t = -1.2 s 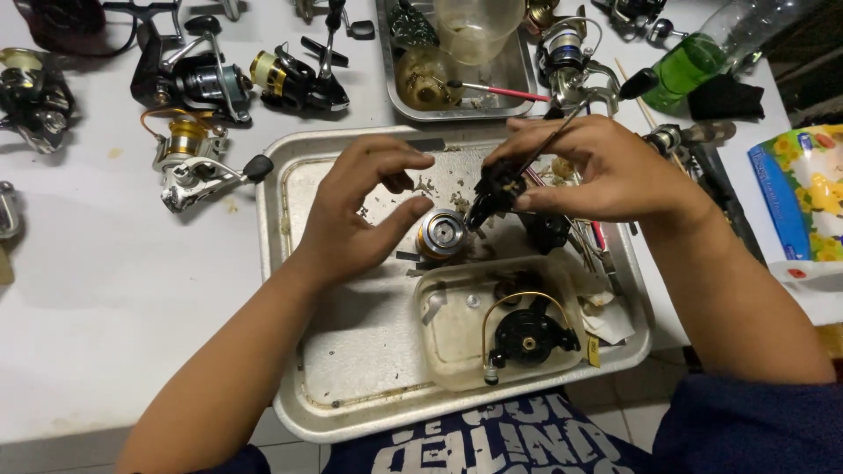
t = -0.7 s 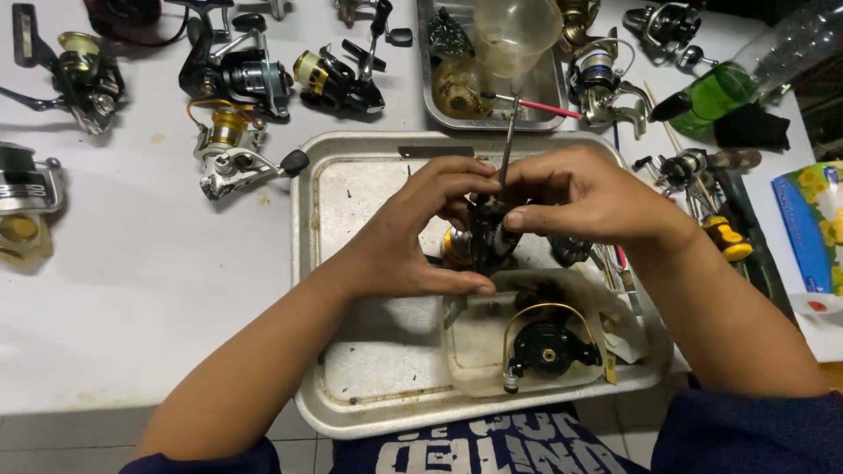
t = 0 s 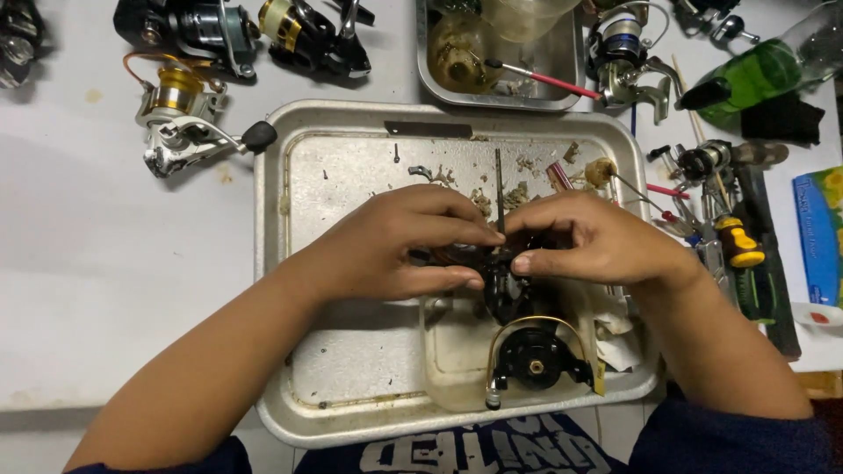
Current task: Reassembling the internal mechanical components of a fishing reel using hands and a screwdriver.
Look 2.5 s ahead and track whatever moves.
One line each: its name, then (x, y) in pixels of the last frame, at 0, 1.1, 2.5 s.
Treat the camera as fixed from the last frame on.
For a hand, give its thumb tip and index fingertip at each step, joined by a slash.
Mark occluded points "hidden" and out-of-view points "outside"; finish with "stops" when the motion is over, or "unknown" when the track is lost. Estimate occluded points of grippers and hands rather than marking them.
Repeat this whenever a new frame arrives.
black fishing reel body with shaft: (502, 274) (497, 268) (318, 123)
left hand: (475, 283)/(498, 242) (474, 280)/(503, 232) (369, 190)/(286, 72)
right hand: (515, 270)/(492, 260) (515, 265)/(494, 248) (474, 131)/(449, 95)

